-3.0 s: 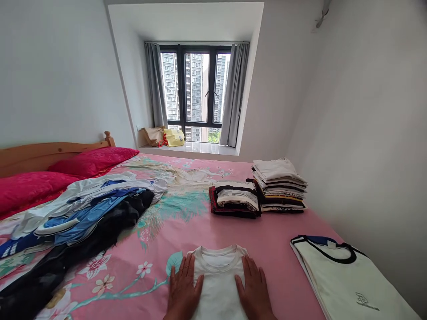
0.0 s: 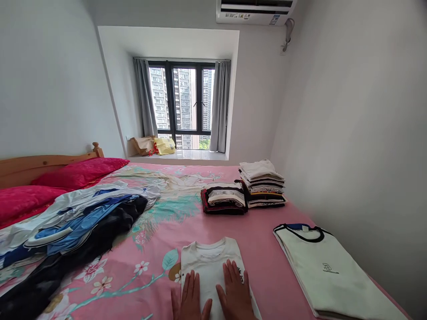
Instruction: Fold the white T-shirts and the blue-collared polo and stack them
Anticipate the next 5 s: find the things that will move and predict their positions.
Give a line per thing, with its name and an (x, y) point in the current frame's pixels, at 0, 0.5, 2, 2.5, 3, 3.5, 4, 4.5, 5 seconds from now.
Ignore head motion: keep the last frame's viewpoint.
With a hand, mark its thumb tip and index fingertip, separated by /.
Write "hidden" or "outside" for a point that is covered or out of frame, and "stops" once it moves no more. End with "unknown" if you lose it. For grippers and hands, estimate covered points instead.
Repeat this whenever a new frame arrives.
white T-shirt with black lettering: (212, 283) (212, 283) (223, 306) (222, 307) (234, 303) (313, 267) (339, 249) (344, 249) (344, 254)

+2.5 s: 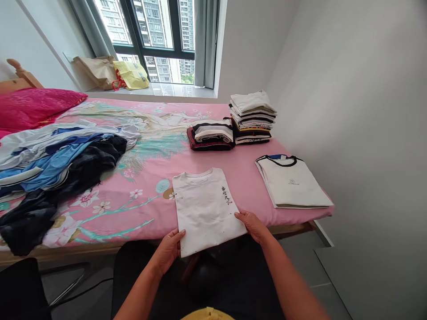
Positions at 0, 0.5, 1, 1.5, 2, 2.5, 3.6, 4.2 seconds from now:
white T-shirt with black lettering: (206, 210) (209, 207) (270, 179) (293, 171) (295, 169) (294, 172) stops
right hand: (235, 213)/(231, 213) (238, 202)/(228, 196) (320, 159)/(302, 148) (324, 175)/(321, 177) (323, 180)/(324, 184) (328, 184)/(328, 192) (320, 176)/(318, 181) (320, 174)/(319, 183)

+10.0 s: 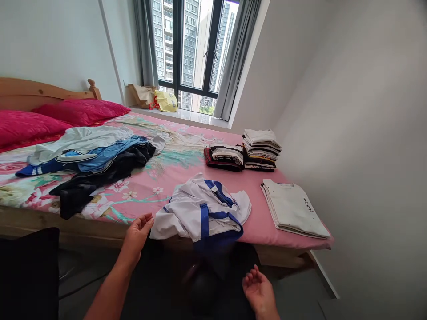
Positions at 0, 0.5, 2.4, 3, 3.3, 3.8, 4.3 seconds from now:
white polo with blue collar: (202, 211) (202, 211) (219, 201) (206, 201) (206, 200) (208, 203) (211, 206)
left hand: (157, 215)/(153, 212) (197, 240)/(193, 248) (172, 141)/(167, 127) (192, 236)/(193, 234) (215, 245)/(215, 231) (199, 238)/(204, 239) (220, 229)/(225, 227)
right hand: (255, 265)/(257, 263) (238, 227)/(240, 230) (290, 168)/(292, 155) (237, 265)/(236, 257) (227, 241)/(229, 231) (247, 245)/(244, 242) (258, 238)/(253, 232)

